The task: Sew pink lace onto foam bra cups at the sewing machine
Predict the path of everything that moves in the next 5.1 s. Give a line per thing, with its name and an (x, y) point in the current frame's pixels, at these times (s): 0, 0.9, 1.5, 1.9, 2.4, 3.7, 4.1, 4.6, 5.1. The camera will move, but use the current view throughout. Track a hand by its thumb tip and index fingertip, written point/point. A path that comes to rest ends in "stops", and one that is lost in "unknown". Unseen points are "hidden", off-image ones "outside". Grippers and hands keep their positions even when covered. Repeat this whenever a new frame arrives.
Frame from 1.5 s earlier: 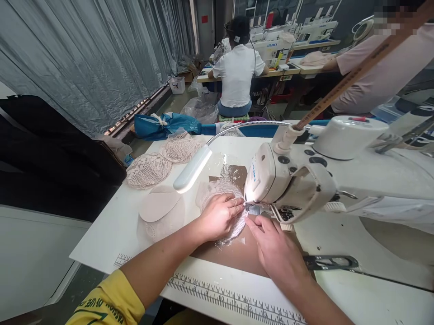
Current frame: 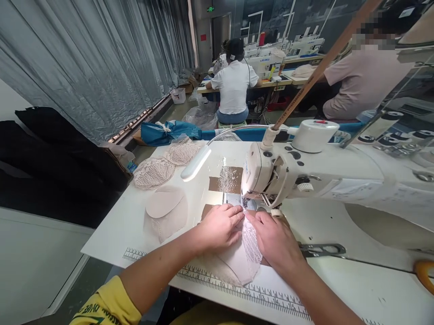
foam bra cup with pink lace: (234, 246) (218, 223) (216, 222) (217, 223) (217, 222) (217, 224) (219, 223) (220, 206) (220, 200)
left hand: (241, 233)/(246, 214) (237, 228)/(233, 230) (230, 224)/(229, 228) (229, 219)/(227, 225) (235, 237)/(242, 237) (232, 233)/(242, 222) (234, 232)/(244, 221) (231, 216)/(243, 205) (233, 215)/(245, 210)
right hand: (260, 224)/(246, 214) (264, 225)/(251, 220) (254, 233)/(241, 224) (257, 239)/(246, 240) (269, 252)/(248, 240) (270, 251)/(249, 238) (268, 248)/(248, 237) (262, 229)/(247, 224) (260, 223)/(246, 214)

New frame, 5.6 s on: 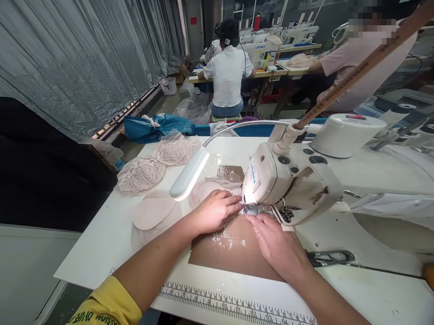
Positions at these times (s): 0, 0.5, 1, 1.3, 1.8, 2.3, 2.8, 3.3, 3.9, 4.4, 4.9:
foam bra cup with pink lace: (216, 199) (221, 235) (223, 235) (223, 235) (223, 232) (222, 222) (222, 211) (221, 209) stops
left hand: (231, 214)/(243, 207) (233, 222)/(231, 217) (239, 229)/(245, 217) (237, 228)/(245, 216) (236, 228)/(246, 217) (235, 228)/(245, 216) (237, 222)/(246, 214) (236, 220)/(243, 210) (239, 230)/(242, 226) (234, 228)/(240, 224) (233, 230)/(243, 225)
right hand: (261, 226)/(247, 215) (263, 226)/(249, 217) (260, 228)/(247, 219) (261, 229)/(247, 222) (259, 228)/(246, 219) (258, 226)/(246, 217) (257, 228)/(247, 220) (258, 226)/(246, 215) (260, 231)/(244, 221) (263, 233)/(244, 224) (263, 236)/(245, 229)

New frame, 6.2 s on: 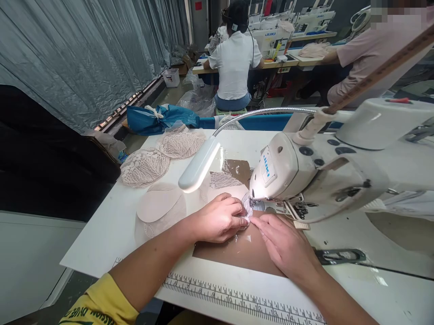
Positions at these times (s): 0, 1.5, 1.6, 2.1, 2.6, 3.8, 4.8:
foam bra cup with pink lace: (226, 199) (222, 197) (223, 197) (222, 200) (223, 198) (213, 183) (209, 177)
foam bra cup with pink lace: (160, 212) (160, 212) (160, 212) (160, 212) (160, 212) (160, 212) (225, 270)
left hand: (244, 228)/(247, 226) (244, 213)/(241, 217) (242, 219)/(242, 218) (248, 220)/(242, 218) (247, 228)/(248, 224) (224, 192)/(228, 185) (222, 255)/(233, 225)
right hand: (267, 229)/(250, 219) (257, 218)/(251, 210) (255, 217)/(250, 215) (252, 218)/(249, 219) (264, 232)/(249, 224) (259, 224)/(249, 215) (266, 232)/(259, 230)

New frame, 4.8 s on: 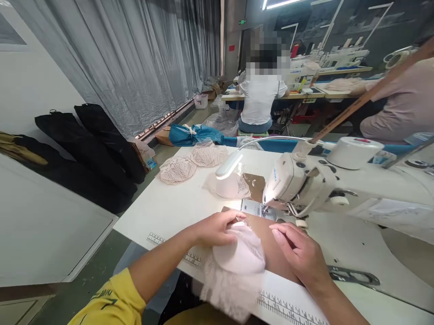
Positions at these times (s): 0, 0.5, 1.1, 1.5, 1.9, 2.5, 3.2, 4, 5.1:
foam bra cup with pink lace: (236, 257) (249, 245) (253, 248) (252, 249) (250, 245) (250, 246) (244, 236) (238, 227) (236, 223)
left hand: (235, 241)/(246, 222) (247, 215)/(252, 213) (254, 224)/(260, 219) (262, 221)/(254, 219) (248, 208)/(253, 211) (259, 235)/(264, 222) (255, 228)/(264, 214) (256, 229)/(256, 227) (254, 224)/(265, 222)
right hand: (274, 232)/(268, 231) (267, 236)/(271, 247) (269, 232)/(263, 233) (268, 232)/(264, 236) (268, 231)/(262, 223) (273, 228)/(274, 220) (270, 229)/(267, 220) (279, 233)/(265, 228) (278, 231)/(263, 221)

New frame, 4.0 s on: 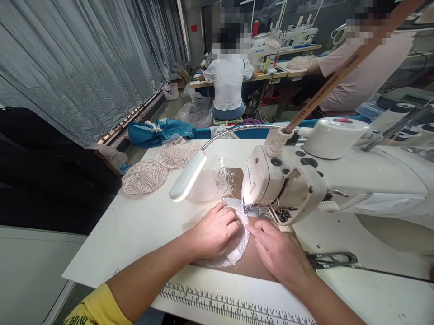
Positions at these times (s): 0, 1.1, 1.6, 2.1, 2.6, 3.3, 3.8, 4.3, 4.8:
foam bra cup with pink lace: (220, 234) (218, 229) (218, 227) (219, 231) (220, 229) (223, 222) (223, 216) stops
left hand: (239, 236)/(239, 231) (236, 229)/(247, 223) (238, 231)/(236, 230) (239, 234)/(243, 230) (240, 230)/(246, 220) (239, 223)/(246, 215) (235, 220)/(242, 212) (236, 224)/(231, 226) (234, 226)/(231, 226)
right hand: (262, 233)/(248, 228) (261, 230)/(245, 220) (257, 237)/(243, 237) (261, 235)/(247, 226) (260, 229)/(246, 220) (260, 230)/(246, 221) (259, 228)/(247, 217) (262, 229)/(249, 219) (261, 231)/(245, 221)

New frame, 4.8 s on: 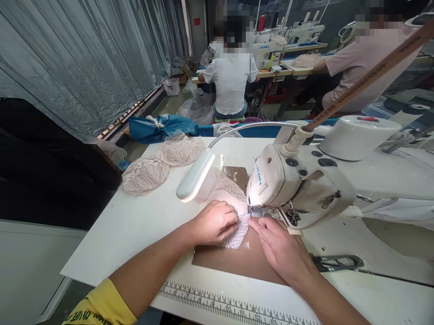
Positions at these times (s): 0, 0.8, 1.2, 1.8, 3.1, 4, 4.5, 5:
foam bra cup with pink lace: (227, 212) (228, 211) (227, 211) (227, 208) (227, 209) (226, 204) (224, 202) (222, 220)
left hand: (238, 226)/(234, 226) (240, 236)/(248, 221) (230, 230)/(244, 222) (232, 235)/(243, 236) (238, 229)/(249, 219) (241, 224)/(249, 217) (236, 219)/(246, 210) (238, 233)/(231, 222)
right hand: (266, 232)/(249, 221) (270, 231)/(251, 221) (269, 235)/(249, 224) (266, 243)/(245, 237) (266, 247)/(249, 244) (269, 229)/(250, 217) (268, 228)/(250, 219) (269, 230)/(256, 220)

